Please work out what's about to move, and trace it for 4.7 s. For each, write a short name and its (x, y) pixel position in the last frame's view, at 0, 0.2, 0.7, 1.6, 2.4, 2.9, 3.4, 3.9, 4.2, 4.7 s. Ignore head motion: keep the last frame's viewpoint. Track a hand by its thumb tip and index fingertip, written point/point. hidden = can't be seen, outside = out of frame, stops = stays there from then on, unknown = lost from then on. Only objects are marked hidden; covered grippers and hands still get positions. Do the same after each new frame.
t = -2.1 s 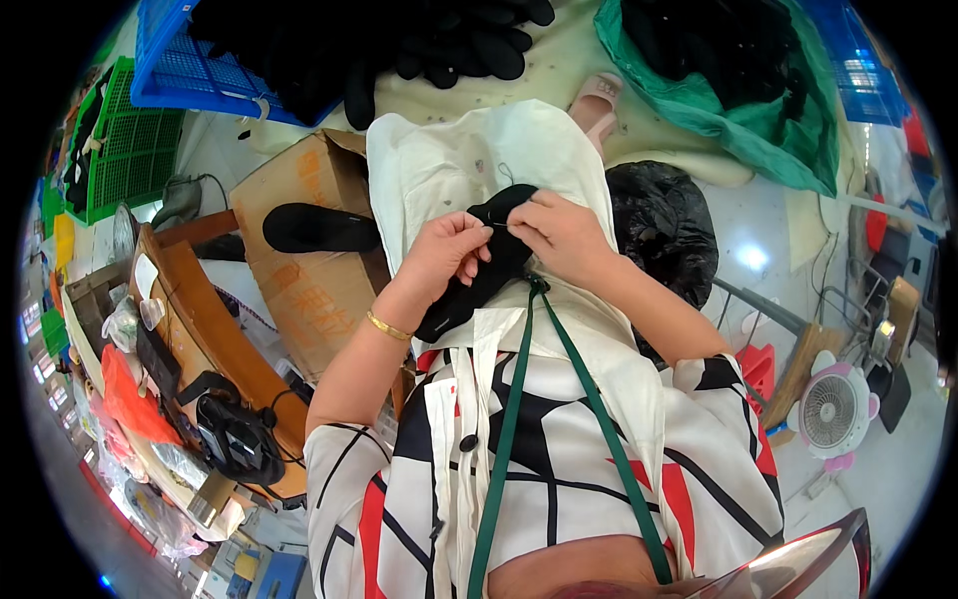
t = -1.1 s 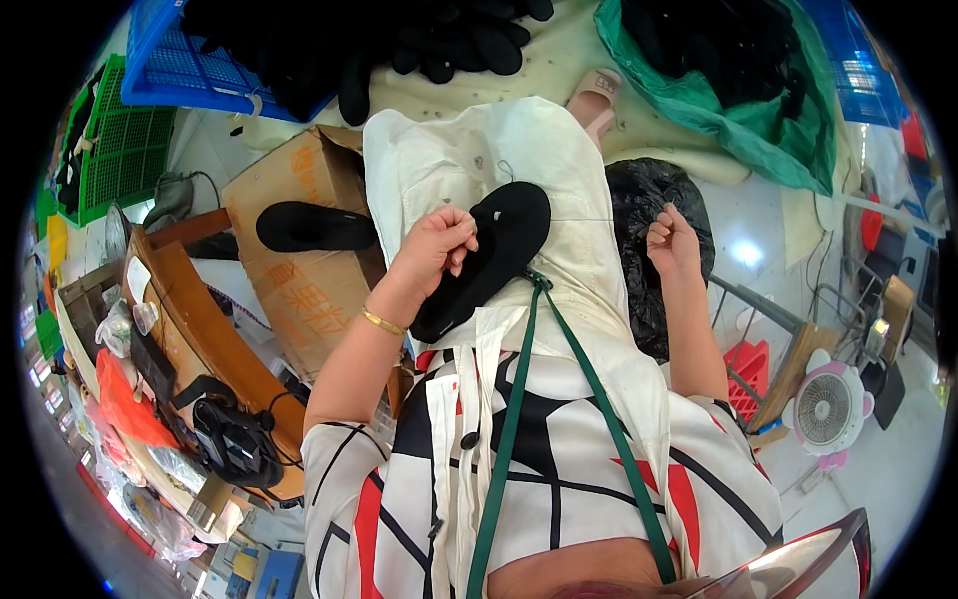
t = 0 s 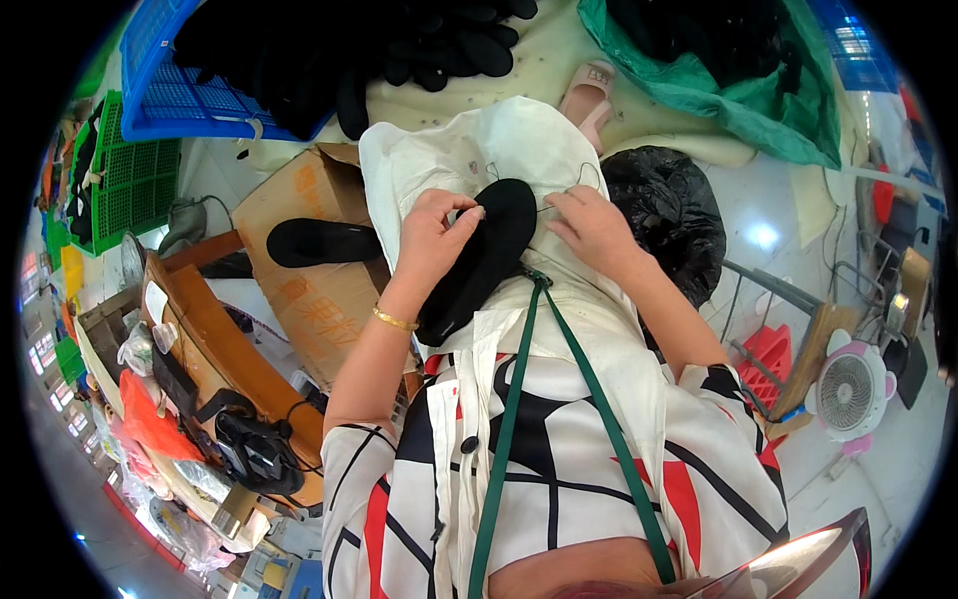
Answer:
sewing needle with black thread: (545, 205) (535, 222) (493, 229) (677, 178) (703, 160) (657, 159) (520, 216) (530, 215) (508, 190) (502, 190)
small scissors on green strap: (531, 274) (531, 274) (531, 274) (531, 274) (531, 274) (531, 274) (531, 274) (522, 245) (502, 212) (497, 210)
left hand: (477, 213)/(470, 212) (481, 227)/(476, 233) (480, 235)/(480, 242) (481, 233)/(479, 235) (483, 221)/(476, 221) (486, 209)/(478, 207) (475, 205)/(476, 207) stops
right hand: (560, 223)/(561, 208) (543, 238)/(548, 231) (510, 235)/(507, 223) (692, 168)/(686, 166) (706, 163)/(702, 167) (667, 138)/(662, 132) (518, 232)/(534, 221) (537, 250)/(541, 242) (504, 220)/(519, 211) (499, 219)/(511, 210)

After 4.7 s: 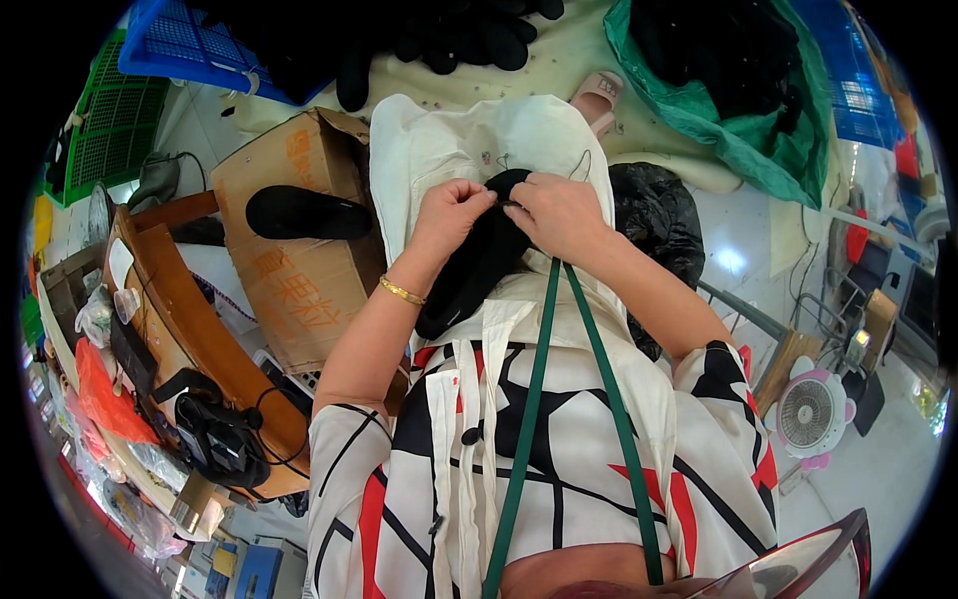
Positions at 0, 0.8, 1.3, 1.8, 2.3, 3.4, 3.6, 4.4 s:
black fabric shoe with bow: (476, 258) (486, 251) (487, 235) (438, 222) (407, 232) (825, 13) hidden hidden
sewing needle with black thread: (519, 186) (580, 204) (513, 201) (495, 174) (472, 197) (765, 87) (672, 86) (557, 174)
small scissors on green strap: (510, 205) (519, 264) stops
left hand: (493, 193)/(492, 199) (479, 236)/(478, 228) (497, 246)/(484, 238) (461, 225)/(436, 239) (468, 251)/(460, 245) (422, 186)/(397, 173) (414, 194)/(397, 202) (491, 243)/(483, 232)
right hand: (513, 215)/(526, 207) (585, 209)/(584, 209) (520, 231)/(522, 223) (493, 197)/(492, 180) (469, 219)/(478, 214) (784, 87)/(762, 79) (688, 92)/(670, 90) (561, 171)/(549, 176)

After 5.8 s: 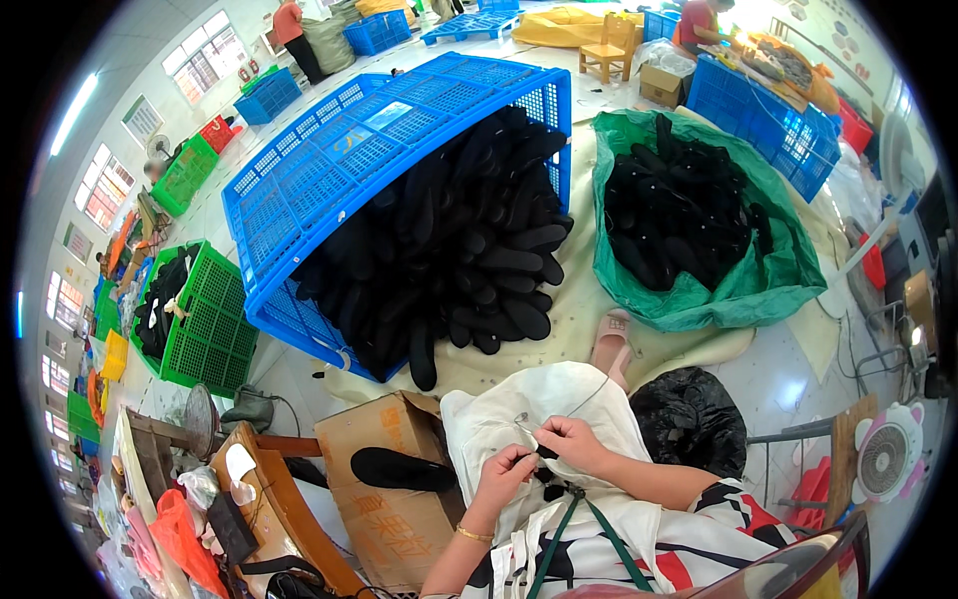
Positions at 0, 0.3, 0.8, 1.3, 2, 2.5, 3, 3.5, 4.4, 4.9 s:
sewing needle with black thread: (545, 425) (541, 423) (538, 410) (546, 408) (533, 425) (522, 431) (521, 430) (574, 473) (526, 440) (524, 431)
small scissors on green strap: (566, 485) (566, 485) (566, 485) (566, 485) (566, 485) (566, 485) (566, 485) (568, 489) (529, 444) (543, 466)
small black bow with silver center: (536, 452) (530, 448) (521, 431) (521, 432) (522, 446) (530, 458) (528, 462) (499, 441) (507, 445) (510, 455)
left hand: (533, 457)/(536, 459) (523, 453)/(526, 455) (511, 440)/(513, 431) (514, 443)/(508, 429) (514, 449)/(515, 442) (527, 462)/(526, 454) (525, 465)/(523, 460) (498, 452)/(491, 444) (509, 457)/(501, 449) (497, 454)/(504, 455)
right hand: (536, 437)/(539, 441) (535, 431)/(535, 436) (536, 416)/(533, 421) (546, 409)/(543, 437) (534, 435)/(531, 436) (530, 445)/(531, 442) (534, 450)/(536, 445) (575, 498)/(587, 486) (532, 447)/(533, 447) (539, 451)/(536, 434)

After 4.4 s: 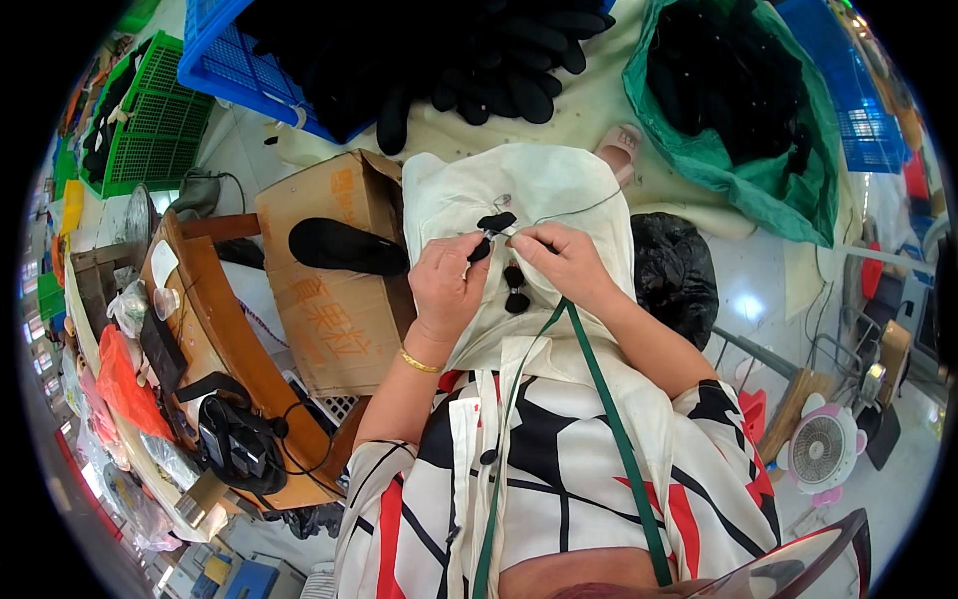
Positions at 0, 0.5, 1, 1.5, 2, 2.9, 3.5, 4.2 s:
sewing needle with black thread: (512, 234) (514, 222) (517, 230) (510, 230) (515, 227) (523, 240) (551, 225) (624, 198)
small scissors on green strap: (512, 240) (522, 271) (531, 307) stops
small black bow with silver center: (488, 235) (486, 248) (495, 264) (491, 273) (492, 251) (508, 263) (503, 265) (521, 274)
left hand: (487, 251)/(480, 239) (471, 244)/(478, 247) (479, 251)/(488, 256) (474, 251)/(485, 255) (469, 240)/(483, 240) (507, 274)/(510, 262) (496, 271)/(501, 258) (517, 281)/(525, 272)
right hand: (519, 245)/(517, 245) (528, 253)/(527, 229) (505, 279)/(506, 259) (495, 280)/(504, 264) (524, 242)/(520, 243) (516, 264)/(520, 251) (561, 228)/(552, 221) (643, 173)/(637, 177)

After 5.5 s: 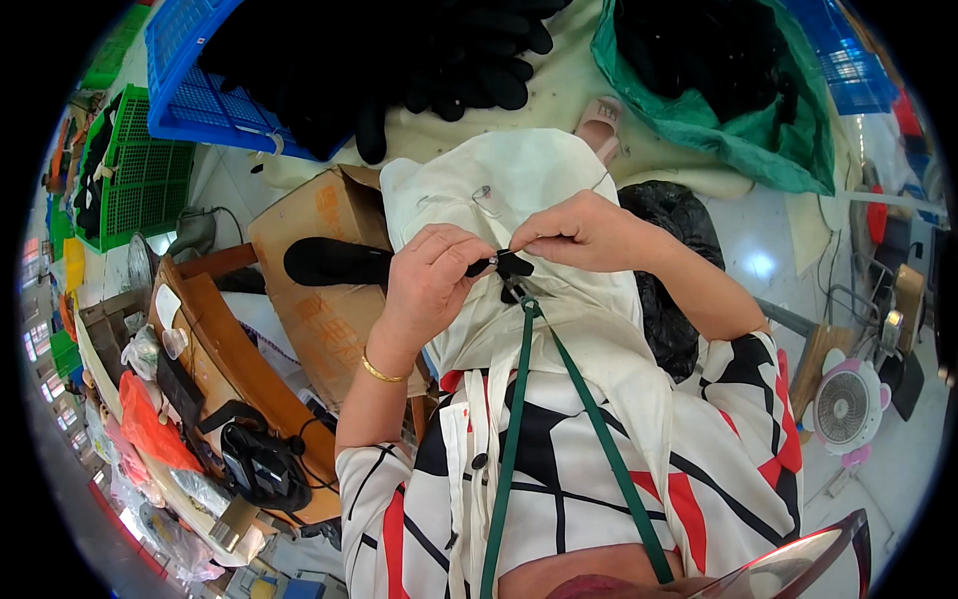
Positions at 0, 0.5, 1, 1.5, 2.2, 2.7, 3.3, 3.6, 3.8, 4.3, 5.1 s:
black fabric shoe: (338, 262) (338, 262) (338, 262) (338, 262) (338, 262) (338, 262) (338, 262) (341, 264) (350, 258) (369, 254) (438, 293)
sewing needle with black thread: (509, 250) (503, 259) (507, 273) (512, 275) (500, 261) (646, 153) (487, 235) (487, 221) (485, 209) (496, 186) (454, 205)
small black bow with silver center: (495, 262) (497, 274) (502, 285) (507, 289) (496, 275) (477, 256) (478, 249) (483, 239) (485, 232) (478, 197) (436, 217)
left hand: (473, 267)/(486, 250) (490, 276)/(492, 260) (499, 290)/(497, 273) (503, 292)/(504, 276) (499, 283)/(498, 268) (472, 262)/(469, 252) (452, 247)/(447, 239) (331, 244)/(335, 249) (312, 248)/(331, 250) (386, 265)/(369, 251) (462, 288)/(462, 303)
right hand: (538, 252)/(520, 248) (528, 264)/(516, 263) (528, 278)/(518, 282) (527, 280)/(514, 282) (511, 283)/(510, 270) (678, 134)/(670, 144) (499, 250)/(494, 236) (497, 240)/(496, 231) (497, 236)/(497, 229) (490, 204)/(486, 197) (451, 227)/(451, 214)

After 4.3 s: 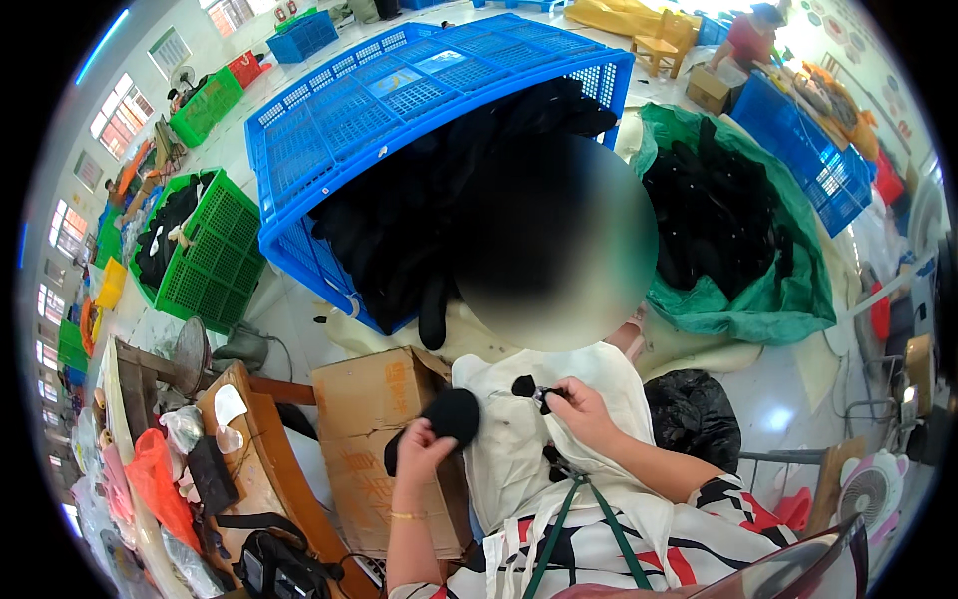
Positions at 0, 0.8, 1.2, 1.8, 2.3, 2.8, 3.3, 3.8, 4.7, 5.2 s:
black fabric shoe: (434, 428) (496, 468) (499, 457) stops
sewing needle with black thread: (554, 386) (522, 399) (516, 422) (506, 452) (636, 381) (624, 392) (636, 412) (521, 442) stops
small black bow with silver center: (539, 394) (507, 407) (497, 427) (494, 451) (491, 457) (492, 456) hidden hidden hidden hidden
left hand: (450, 440)/(436, 426) (520, 464)/(518, 476) (494, 445)/(504, 452) (497, 438)/(510, 440) (498, 440)/(499, 436) (494, 441)/(499, 444) (510, 441)/(512, 439) (509, 443)/(511, 443) (515, 447)/(515, 449) (508, 446)/(508, 451)
right hand: (549, 401)/(545, 395) (519, 416)/(519, 406) (516, 433)/(516, 425) (513, 462)/(517, 455) (650, 368)/(645, 362) (636, 375)/(630, 376) (634, 407)/(631, 407) (537, 448)/(532, 444) stops

